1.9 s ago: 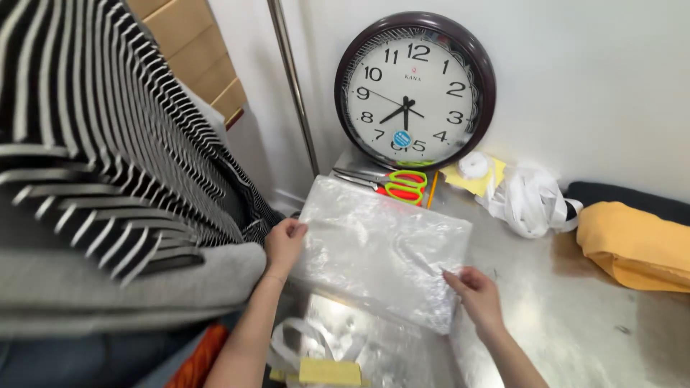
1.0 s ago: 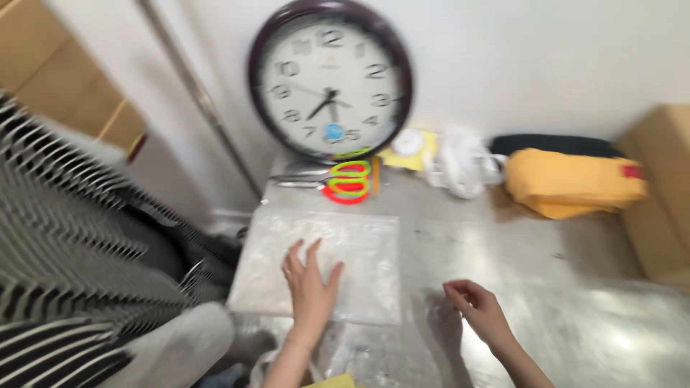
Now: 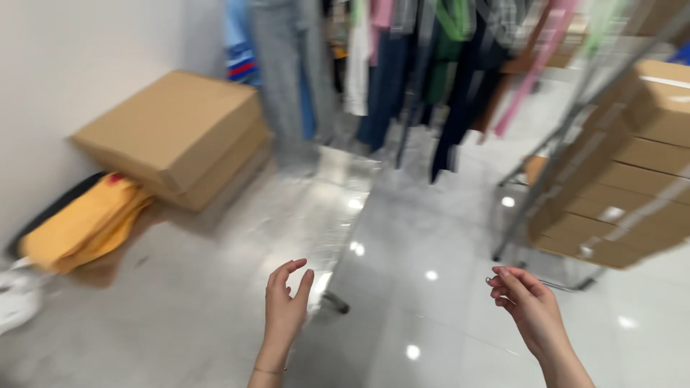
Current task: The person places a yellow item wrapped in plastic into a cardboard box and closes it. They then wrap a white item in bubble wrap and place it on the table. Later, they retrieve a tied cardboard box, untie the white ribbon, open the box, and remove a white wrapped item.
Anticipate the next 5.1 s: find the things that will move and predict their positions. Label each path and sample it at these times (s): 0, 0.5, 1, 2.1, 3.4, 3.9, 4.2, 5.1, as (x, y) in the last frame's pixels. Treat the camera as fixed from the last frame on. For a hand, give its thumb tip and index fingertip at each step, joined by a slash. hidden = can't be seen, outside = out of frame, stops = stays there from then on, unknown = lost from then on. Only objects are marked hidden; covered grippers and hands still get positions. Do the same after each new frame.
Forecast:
flat cardboard box with hinged lid: (663, 95) (663, 95) (663, 95) outside (517, 243) (358, 270) (288, 292) (197, 310)
long white ribbon: (674, 86) (674, 86) (674, 86) outside (490, 235) (333, 268) (270, 288) (206, 301)
yellow paper note: hidden outside outside outside (529, 234) (349, 263) (278, 282) (204, 300)
left hand: (309, 272)/(308, 262) (518, 232)/(515, 228) (613, 141)/(605, 140) (681, 95)/(651, 108) (581, 382)/(553, 363) outside outside (174, 336)/(176, 336)
right hand: (503, 271)/(494, 271) outside outside outside (560, 189)/(551, 191) (398, 194)/(389, 200) (365, 234)/(349, 221) (252, 251)/(248, 251)

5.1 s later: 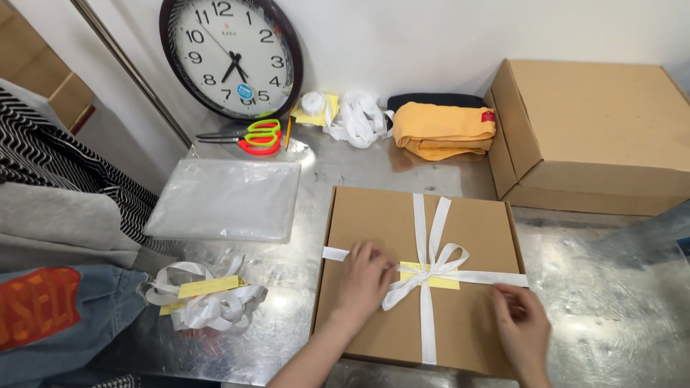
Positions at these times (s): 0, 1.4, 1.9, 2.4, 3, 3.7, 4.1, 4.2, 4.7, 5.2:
yellow paper note: (430, 276) (214, 264) (209, 280) stops
left hand: (390, 267)/(389, 267) (208, 283)/(206, 283) (333, 265)/(331, 257) (443, 264)/(432, 265) (288, 240)/(288, 246) (422, 292)/(422, 270) (414, 264)/(413, 264) (387, 240)/(387, 245) (378, 264)/(371, 255) (418, 281)/(412, 278)
right hand: (500, 296)/(496, 290) (473, 281)/(471, 277) (457, 272)/(454, 269) (461, 285)/(456, 284) (454, 291)/(463, 270) (579, 333)/(562, 318) (565, 309)/(548, 295) (518, 278)/(513, 264) (428, 280)/(425, 272) (427, 280)/(429, 274)

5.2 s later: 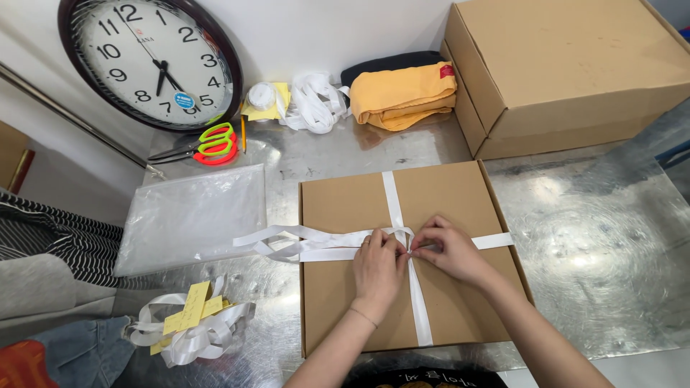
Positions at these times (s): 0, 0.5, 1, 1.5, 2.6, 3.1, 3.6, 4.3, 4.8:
long white ribbon: (406, 247) (399, 250) (389, 252) (385, 251) (385, 247) stops
left hand: (406, 257)/(399, 256) (393, 259)/(389, 258) (377, 260)/(374, 257) (380, 257)/(378, 255) (382, 260)/(378, 257) (382, 260)/(378, 259) (381, 258)/(376, 259) (384, 256)/(379, 254) (378, 254)/(376, 253)
right hand: (415, 255)/(416, 248) (419, 250)/(419, 244) (418, 252)/(417, 245) (390, 256)/(394, 253) (392, 256)/(394, 253) (391, 255)/(396, 252) (399, 255)/(403, 252) (396, 256)/(400, 251) (396, 259)/(396, 249)

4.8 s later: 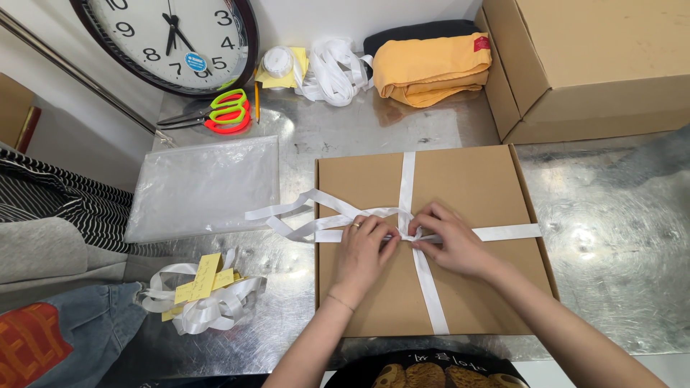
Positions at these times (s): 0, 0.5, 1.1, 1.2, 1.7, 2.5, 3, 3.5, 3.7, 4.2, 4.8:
long white ribbon: (406, 234) (413, 234) (404, 234) (402, 233) (403, 232) (401, 231) (417, 231) (409, 228) (410, 226) (415, 225) (423, 224)
left hand: (395, 240)/(393, 238) (408, 243)/(406, 240) (394, 242)/(392, 241) (395, 240)/(393, 239) (395, 243)/(394, 241) (391, 242)/(388, 240) (401, 247)/(402, 225) (387, 210)/(390, 218) (400, 210)/(401, 212) (417, 215)/(414, 197) (433, 245)/(420, 192)
right hand: (414, 246)/(415, 236) (421, 245)/(421, 237) (416, 241)/(414, 231) (414, 242)/(409, 232) (416, 239)/(418, 237) (416, 238)/(423, 237) (433, 248)/(434, 231) (436, 245)/(443, 237) (427, 243)/(428, 224) (422, 222)/(426, 220) (423, 241)/(422, 236)

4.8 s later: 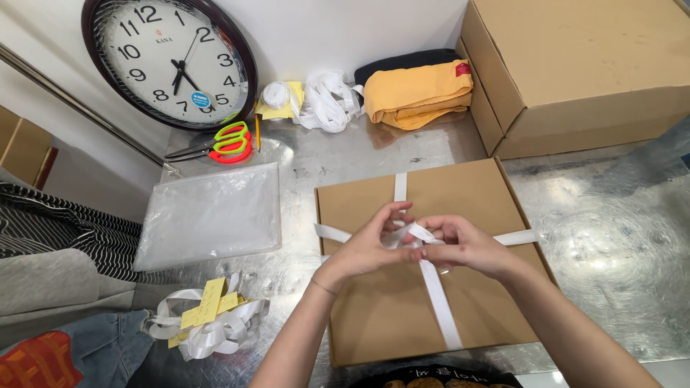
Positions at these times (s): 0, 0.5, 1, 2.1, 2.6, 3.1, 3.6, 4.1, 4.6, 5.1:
long white ribbon: (415, 237) (422, 251) (428, 258) (437, 250) (422, 252) (436, 165) (549, 172) (505, 191) (573, 158) (448, 90)
left hand: (424, 256)/(410, 207) (285, 193)/(272, 171) (413, 245)/(382, 239) (392, 239)/(382, 218) (415, 247)/(408, 252) (483, 212)/(524, 217) (451, 229)/(449, 256) (486, 180)/(482, 212) (437, 218)/(429, 248) (269, 41)/(311, 87)
right hand: (416, 253)/(415, 249) (514, 244)/(508, 250) (451, 255)/(463, 261) (659, 253)/outside (423, 253)/(421, 259) (438, 105)/(435, 91) outside (508, 160)/(539, 193) outside (594, 114)/(574, 146)

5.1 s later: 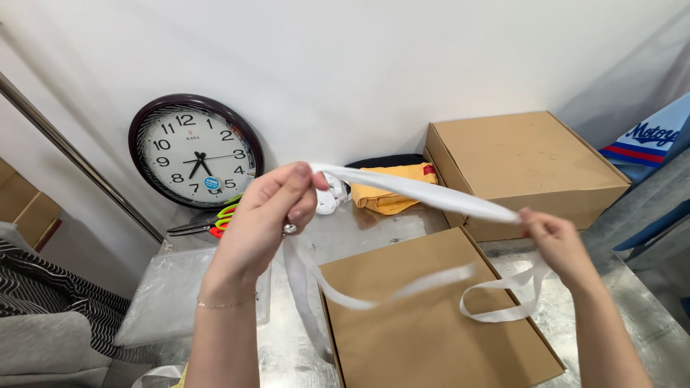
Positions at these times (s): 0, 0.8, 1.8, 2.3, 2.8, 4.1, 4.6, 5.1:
flat cardboard box with hinged lid: (429, 315) (429, 315) (429, 315) (429, 315) (429, 315) (392, 315) (400, 325) (379, 271)
long white ribbon: (415, 192) (453, 260) (349, 221) (327, 176) (323, 167) (313, 189) (313, 189) hidden
left hand: (302, 164)/(324, 190) (292, 281)/(285, 283) (329, 175)/(335, 191) (325, 156)/(321, 162) (319, 157)/(305, 164) (304, 353)/(295, 360) (269, 384)/(283, 378) (264, 189)/(229, 164)
right hand: (524, 212)/(516, 235) (450, 234)/(457, 258) (393, 259)/(385, 249) unknown

